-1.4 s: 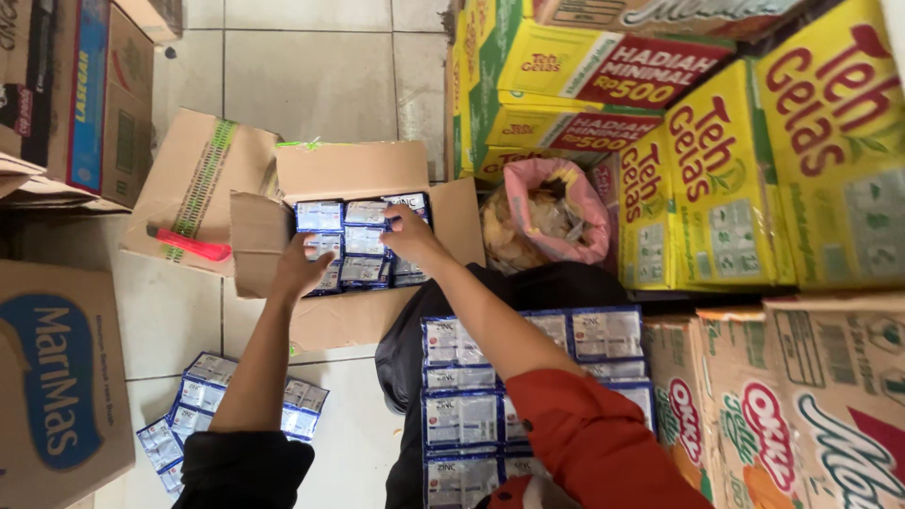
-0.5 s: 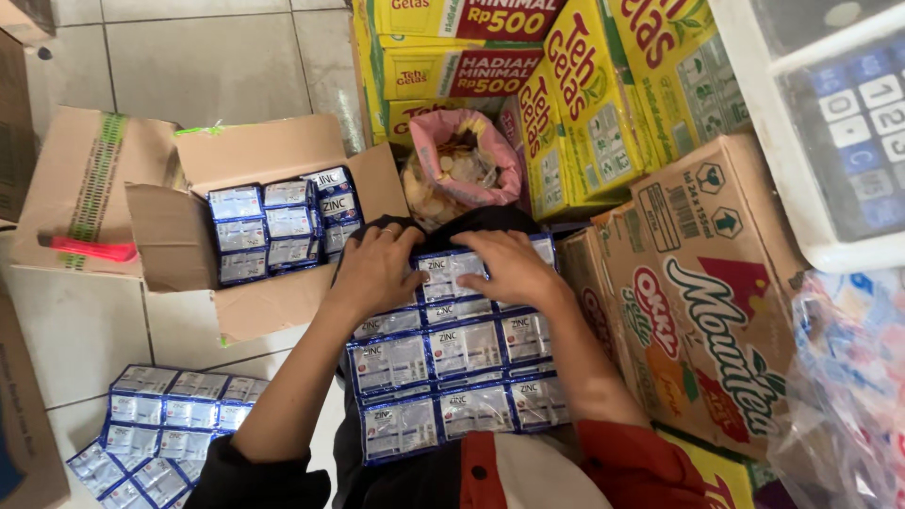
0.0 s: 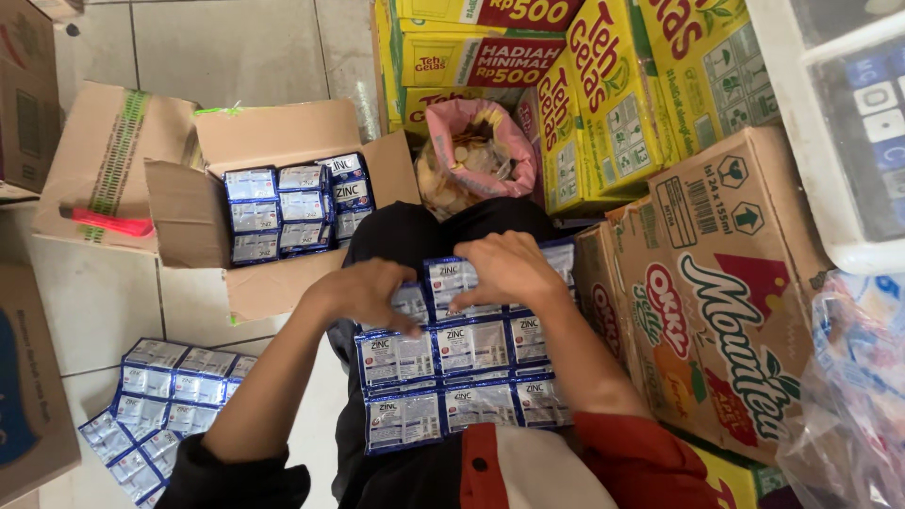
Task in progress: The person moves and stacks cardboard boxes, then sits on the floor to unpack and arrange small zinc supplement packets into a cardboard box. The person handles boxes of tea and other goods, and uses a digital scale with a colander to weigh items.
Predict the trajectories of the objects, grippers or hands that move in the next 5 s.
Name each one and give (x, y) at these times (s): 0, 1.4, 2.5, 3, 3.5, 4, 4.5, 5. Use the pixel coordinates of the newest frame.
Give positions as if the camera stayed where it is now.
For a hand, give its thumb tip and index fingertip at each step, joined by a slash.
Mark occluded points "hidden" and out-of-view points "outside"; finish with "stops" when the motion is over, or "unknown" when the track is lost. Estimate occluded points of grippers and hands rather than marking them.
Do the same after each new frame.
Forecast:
strip of blue Zinc sachets: (396, 361) (399, 363) (224, 234) (220, 182) (254, 222) (256, 229) stops
strip of blue Zinc sachets: (471, 346) (476, 363) (473, 340) (477, 346) (474, 342) (466, 337) (466, 352) (457, 363)
strip of blue Zinc sachets: (534, 339) (548, 358) (544, 351) (548, 352) (544, 348) (535, 351) (537, 361) (529, 371)
left hand: (411, 342)/(406, 293) (417, 345)/(426, 319) (216, 217)/(201, 199) (198, 190)/(196, 194) (262, 214)/(239, 214) (449, 259)/(444, 219) (479, 342)/(477, 291) (487, 346)/(486, 318)
right hand: (453, 315)/(466, 266) (467, 348)/(463, 321) (469, 319)/(473, 284) (470, 317)/(473, 277) (467, 313)/(468, 264) (461, 306)/(468, 265) (523, 338)/(529, 287) (518, 353)/(525, 321)

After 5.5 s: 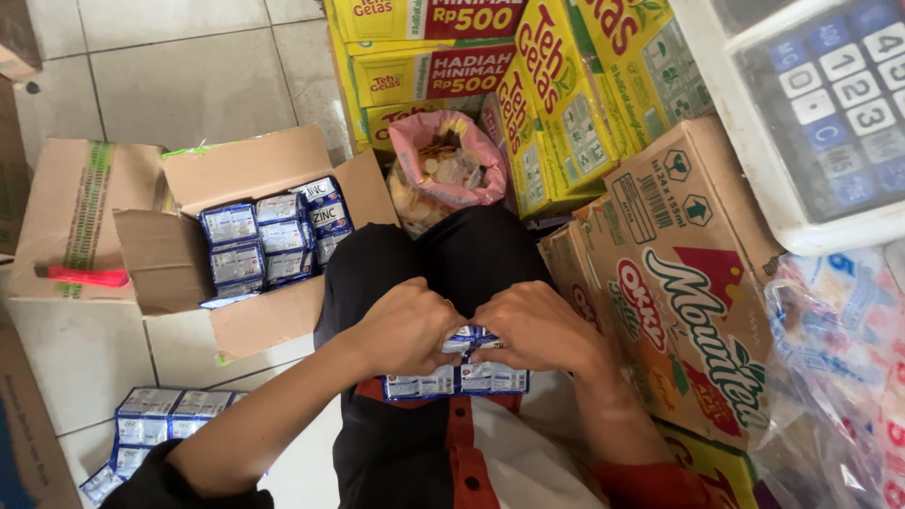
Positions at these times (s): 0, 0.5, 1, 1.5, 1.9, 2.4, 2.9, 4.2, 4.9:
strip of blue Zinc sachets: (423, 373) (390, 270) (367, 320) (375, 350) (377, 379) (378, 392) (387, 420) (384, 436) (402, 438)
strip of blue Zinc sachets: (493, 369) (462, 272) (438, 306) (449, 332) (452, 359) (455, 372) (458, 394) (475, 411) (480, 417)
left hand: (453, 364)/(451, 341) (407, 304)/(415, 282) (406, 400)/(403, 347) (397, 336)/(380, 262) (406, 346)/(392, 329) (406, 385)/(394, 346) (410, 395)/(409, 378) (406, 431)/(416, 383) (398, 452)/(425, 405)
right hand: (480, 362)/(489, 338) (460, 293)/(449, 272) (438, 375)/(423, 325) (427, 329)/(413, 256) (411, 333)/(417, 325) (437, 380)/(436, 343) (435, 388)/(433, 369) (463, 437)/(434, 378) (474, 434)/(447, 400)

